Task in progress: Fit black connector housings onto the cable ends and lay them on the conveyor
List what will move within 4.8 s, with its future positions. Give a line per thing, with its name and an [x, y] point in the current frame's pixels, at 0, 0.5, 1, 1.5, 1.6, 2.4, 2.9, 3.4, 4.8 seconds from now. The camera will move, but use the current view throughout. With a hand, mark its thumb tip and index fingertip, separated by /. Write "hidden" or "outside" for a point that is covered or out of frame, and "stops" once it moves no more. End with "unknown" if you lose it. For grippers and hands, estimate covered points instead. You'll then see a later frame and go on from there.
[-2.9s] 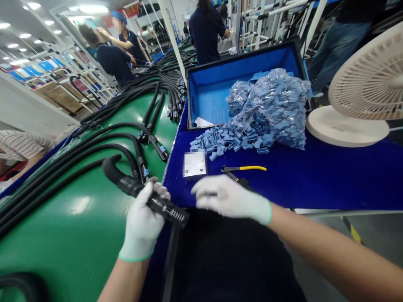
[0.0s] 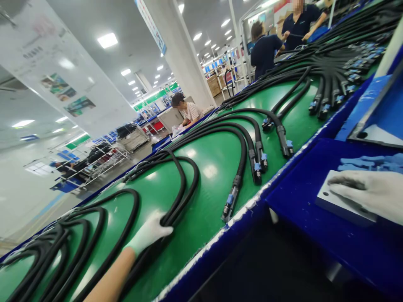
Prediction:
black hose with connector housing: [196, 176] [231, 166] [219, 152] [294, 154] [284, 160] [347, 164] [331, 167] [363, 173] [396, 193]
black hose with connector housing: [183, 178] [223, 167] [250, 162] stops
yellow and black cutting pliers: outside outside outside outside outside [388, 239] [385, 248] outside outside
left hand: [170, 228]/[171, 217] [203, 217]/[205, 204] [206, 177]/[212, 174] [312, 241]/[336, 247] [330, 256]/[352, 268] [363, 213]/[359, 202] [372, 219]/[379, 214] outside outside
right hand: [334, 185]/[327, 185] [337, 185]/[330, 183] [297, 227]/[280, 201] outside/[361, 291] outside outside/[384, 232] outside outside outside

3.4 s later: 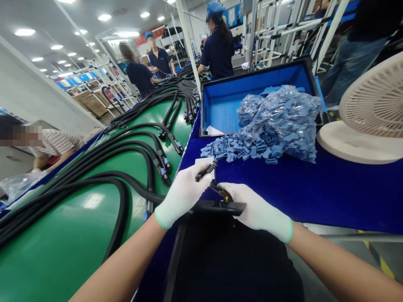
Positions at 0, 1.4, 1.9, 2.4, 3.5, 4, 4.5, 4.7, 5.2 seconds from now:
black hose with connector housing: [131, 183] [149, 185] [157, 172] [133, 130] [147, 125] [129, 126] [136, 155] stops
black hose with connector housing: [123, 193] [123, 193] [123, 193] [123, 193] [123, 193] [123, 193] [121, 194] [115, 193] [113, 164]
yellow and black cutting pliers: [222, 194] [247, 188] stops
small blue plastic clip: hidden hidden hidden hidden [194, 158] [168, 170] [140, 209] stops
left hand: [212, 174]/[216, 163] [222, 202]/[233, 199] [210, 195]/[210, 200] [180, 156]/[179, 155] [195, 147]/[193, 143] [165, 151]/[166, 154] [109, 282]/[110, 270] [74, 278]/[78, 276] unknown
right hand: [225, 204]/[218, 195] [228, 216]/[218, 181] [223, 201]/[224, 183] [233, 158]/[233, 157] [197, 165]/[203, 166] [190, 171]/[198, 172] [195, 170]/[196, 171] [189, 177]/[190, 176] [178, 244]/[169, 220]

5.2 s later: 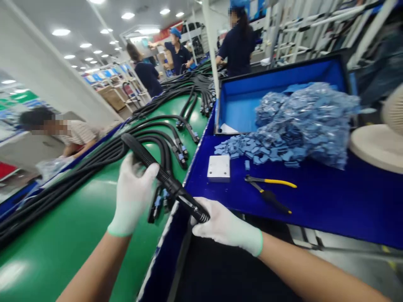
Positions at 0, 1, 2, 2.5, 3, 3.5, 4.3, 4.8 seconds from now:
black hose with connector housing: [142, 153] [147, 167] [152, 168] [162, 165] [160, 166] [162, 170] [170, 170] [149, 112]
yellow and black cutting pliers: [267, 189] [236, 195] [227, 188] [226, 187] hidden hidden [258, 189] [258, 189]
right hand: [195, 235]/[185, 212] [243, 205]/[224, 198] [237, 199]/[226, 195] [233, 201]/[229, 195] unknown

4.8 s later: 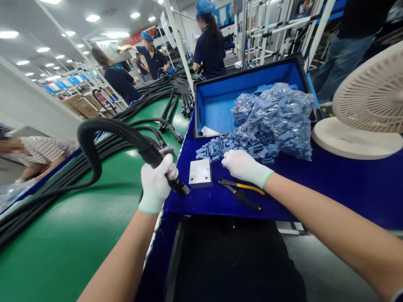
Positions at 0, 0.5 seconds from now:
black hose with connector housing: [89, 131] [128, 126]
left hand: [173, 155]/[173, 151] [189, 147]/[186, 144]
right hand: [228, 165]/[228, 167] [219, 163]/[217, 158]

